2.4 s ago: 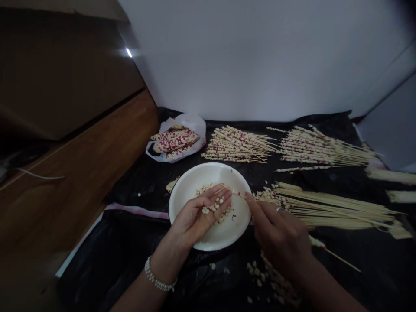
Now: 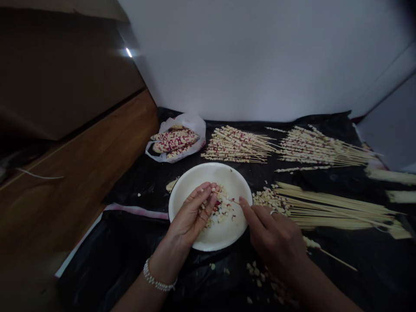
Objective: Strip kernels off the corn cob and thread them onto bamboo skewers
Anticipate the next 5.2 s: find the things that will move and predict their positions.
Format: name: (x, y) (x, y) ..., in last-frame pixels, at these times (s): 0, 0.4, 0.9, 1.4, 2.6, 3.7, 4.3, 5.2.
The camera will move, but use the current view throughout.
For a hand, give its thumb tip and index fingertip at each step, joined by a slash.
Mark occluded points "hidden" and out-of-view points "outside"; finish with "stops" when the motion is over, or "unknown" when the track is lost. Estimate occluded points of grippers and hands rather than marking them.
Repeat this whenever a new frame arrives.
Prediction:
left hand: (210, 191)/(206, 185) (213, 193)/(207, 183) (215, 193)/(213, 187) (217, 196)/(214, 190) (215, 194)/(216, 184) (213, 193)/(213, 184) stops

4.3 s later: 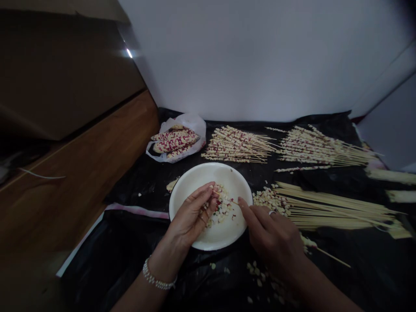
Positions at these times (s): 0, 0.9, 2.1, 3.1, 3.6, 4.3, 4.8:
left hand: (212, 191)/(212, 184) (212, 190)/(213, 186) (215, 194)/(220, 187) (211, 190)/(211, 185) (211, 190)/(212, 185) (215, 191)/(217, 187) (220, 196)/(220, 194)

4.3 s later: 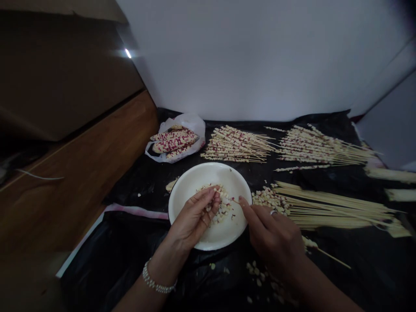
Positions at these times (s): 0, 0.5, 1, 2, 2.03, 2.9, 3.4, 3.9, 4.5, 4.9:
bamboo skewer with corn kernels: (235, 201) (235, 203) (235, 199) (234, 201) (234, 201) (234, 201) (234, 202) (234, 200) (243, 207) (242, 208)
handful of corn kernels: (209, 206) (209, 210) (209, 206) (206, 207) (206, 207) (206, 206) (207, 207) (209, 207) (179, 195) (182, 197)
left hand: (214, 191)/(216, 187) (219, 195)/(219, 194) (216, 199)/(218, 185) (210, 189)/(212, 185) (210, 189)/(212, 185) (210, 190)/(211, 185) (213, 192)/(213, 187) (215, 192)/(215, 187) (179, 177)/(180, 170) (182, 179)/(184, 173)
right hand: (254, 215)/(240, 200) (252, 215)/(240, 201) (254, 212)/(241, 198) (254, 214)/(240, 200) (254, 215)/(240, 200) (253, 215)/(240, 201) (252, 215)/(240, 200) (254, 214)/(239, 199) (255, 215)/(258, 226) (253, 216)/(258, 231)

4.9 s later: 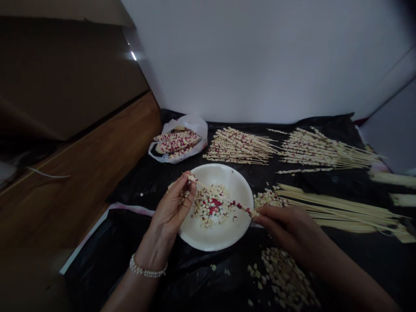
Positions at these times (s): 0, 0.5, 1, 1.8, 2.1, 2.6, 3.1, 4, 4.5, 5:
bamboo skewer with corn kernels: (244, 209) (253, 207) (243, 198) (239, 199) (239, 200) (242, 196) (243, 197) (242, 200) (242, 200) (244, 198)
handful of corn kernels: (185, 197) (201, 202) (222, 213) hidden hidden (212, 206) (213, 196) (214, 200) stops
left hand: (185, 179)/(187, 173) (203, 184)/(204, 179) (225, 191)/(231, 188) (218, 218)/(220, 210) (231, 239)/(222, 236) (219, 190)/(216, 206) (212, 185)/(219, 181) (219, 188)/(220, 185) (221, 191)/(219, 188) (219, 194)/(218, 183)
right hand: (255, 217)/(260, 232) (257, 212)/(255, 222) (258, 212)/(246, 194) (262, 214)/(243, 199) (263, 216)/(243, 199) (264, 212)/(247, 196) (261, 210)/(247, 196) (259, 212)/(246, 199) (259, 213)/(246, 199) (263, 211)/(249, 197)

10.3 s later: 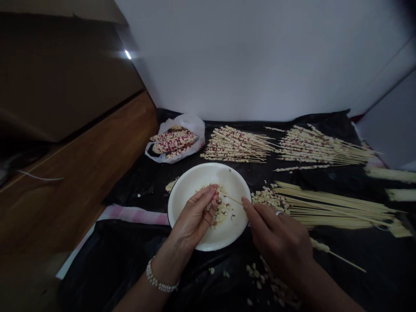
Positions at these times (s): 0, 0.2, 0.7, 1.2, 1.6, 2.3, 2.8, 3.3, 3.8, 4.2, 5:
left hand: (214, 190)/(215, 186) (212, 190)/(214, 186) (215, 190)/(214, 186) (215, 193)/(214, 187) (213, 191)/(215, 186) (212, 190)/(212, 186) (213, 191)/(213, 186) (226, 199)/(226, 196) (216, 196)/(219, 187) (210, 189)/(216, 186) (212, 192)/(215, 185)

